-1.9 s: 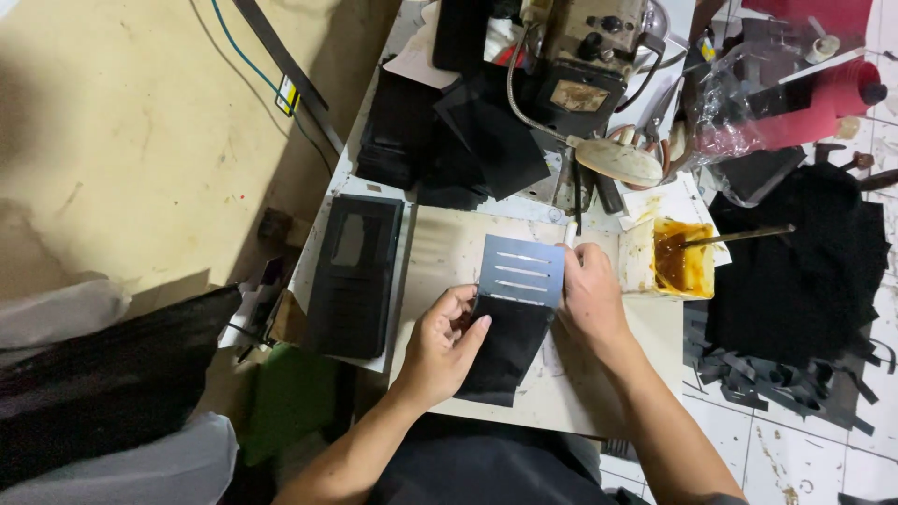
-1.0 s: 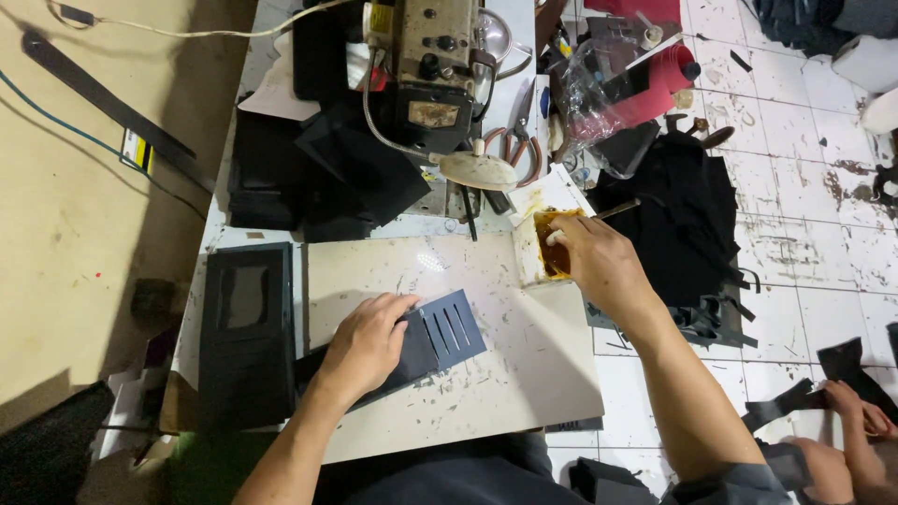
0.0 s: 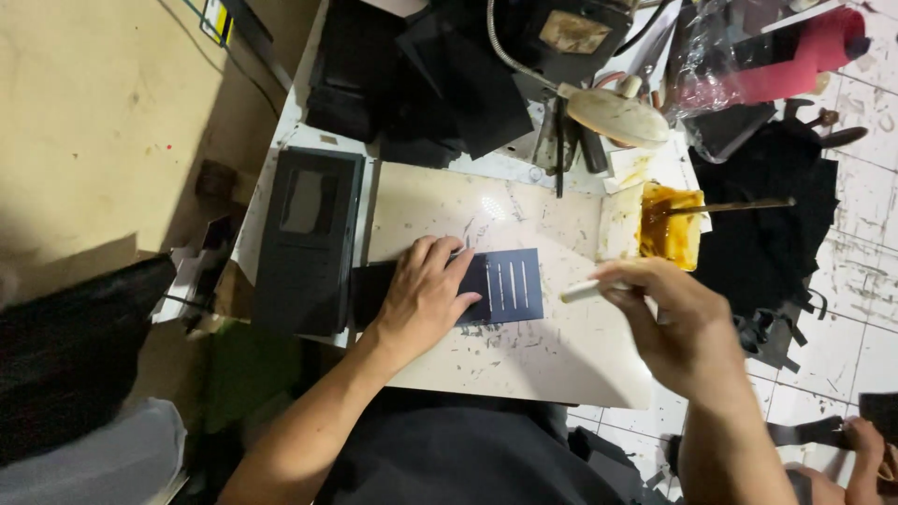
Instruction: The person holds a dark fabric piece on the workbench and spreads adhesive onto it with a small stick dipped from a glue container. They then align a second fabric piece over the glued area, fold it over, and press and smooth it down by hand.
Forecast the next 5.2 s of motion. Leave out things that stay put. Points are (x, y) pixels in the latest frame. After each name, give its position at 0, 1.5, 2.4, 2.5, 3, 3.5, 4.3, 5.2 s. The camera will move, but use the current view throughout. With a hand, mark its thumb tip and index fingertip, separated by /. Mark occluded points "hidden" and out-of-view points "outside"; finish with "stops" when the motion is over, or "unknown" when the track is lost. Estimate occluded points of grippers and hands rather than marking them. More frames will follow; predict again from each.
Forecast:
dark slotted wallet panel with black fabric lining: (452, 290) (452, 289) (455, 289) (454, 289) (451, 291) (486, 317) (477, 295) (478, 292)
small white glue applicator stick: (585, 290) (513, 275) (507, 315) (514, 308) (538, 321) (678, 243) (579, 281) (519, 290)
left hand: (477, 296)/(468, 252) (476, 297)/(475, 252) (474, 296)/(472, 252) (474, 296)/(471, 251) (471, 298)/(467, 254) (474, 304)/(471, 248) (485, 327)/(490, 286) (493, 335)/(495, 298)
right hand: (605, 294)/(599, 277) (529, 277)/(514, 266) (523, 317)/(506, 309) (531, 307)/(514, 297) (550, 321)/(532, 313) (685, 253)/(684, 230) (602, 287)/(598, 267) (526, 293)/(517, 278)

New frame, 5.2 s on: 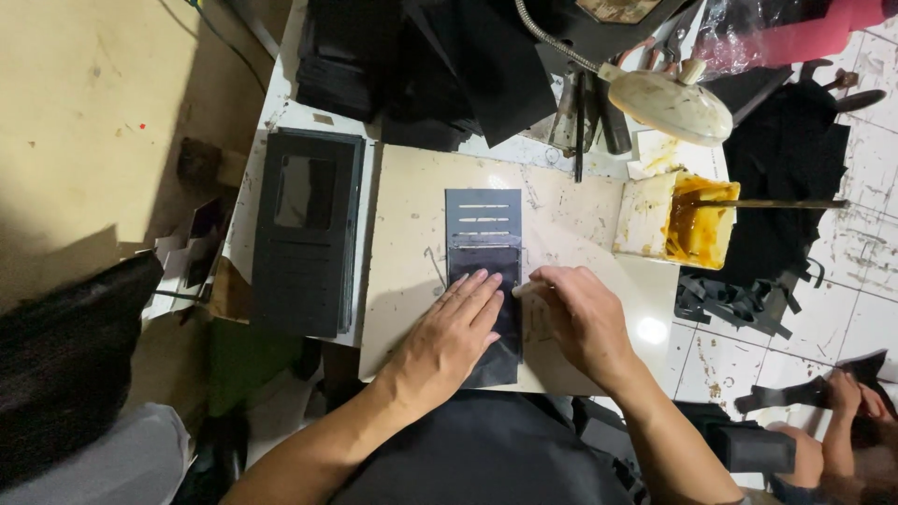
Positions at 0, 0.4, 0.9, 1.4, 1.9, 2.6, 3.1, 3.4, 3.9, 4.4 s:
small white glue applicator stick: (530, 288) (541, 330) (480, 253) (464, 253) (464, 331) (573, 175) (560, 186) stops
left hand: (500, 331)/(502, 291) (493, 317)/(500, 282) (461, 219)/(450, 188) (458, 217)/(446, 186) (456, 216)/(445, 183) (469, 389)/(485, 352) (479, 360)/(484, 347) (468, 284)/(471, 286) (457, 264)/(443, 278) (456, 260)/(442, 273)
right hand: (536, 287)/(527, 272) (550, 323)/(542, 316) (496, 247)/(485, 240) (473, 248)/(469, 244) (471, 326)/(465, 322) (561, 221)/(562, 185) (545, 322)/(545, 267) (524, 291)/(553, 231) (517, 276)/(544, 225) (510, 272)/(527, 244)

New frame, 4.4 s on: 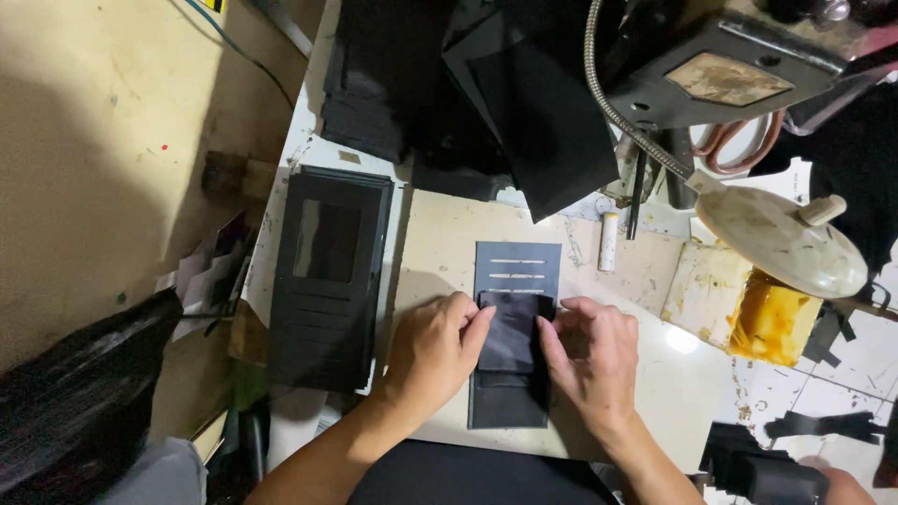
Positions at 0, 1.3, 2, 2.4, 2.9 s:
left hand: (484, 310)/(468, 326) (491, 311)/(470, 330) (505, 353)/(495, 332) (479, 354)/(484, 335) (439, 311)/(465, 292)
right hand: (544, 325)/(565, 298) (511, 295)/(584, 238) (538, 297)/(615, 235) (557, 296)/(630, 239) (467, 293)/(511, 233)

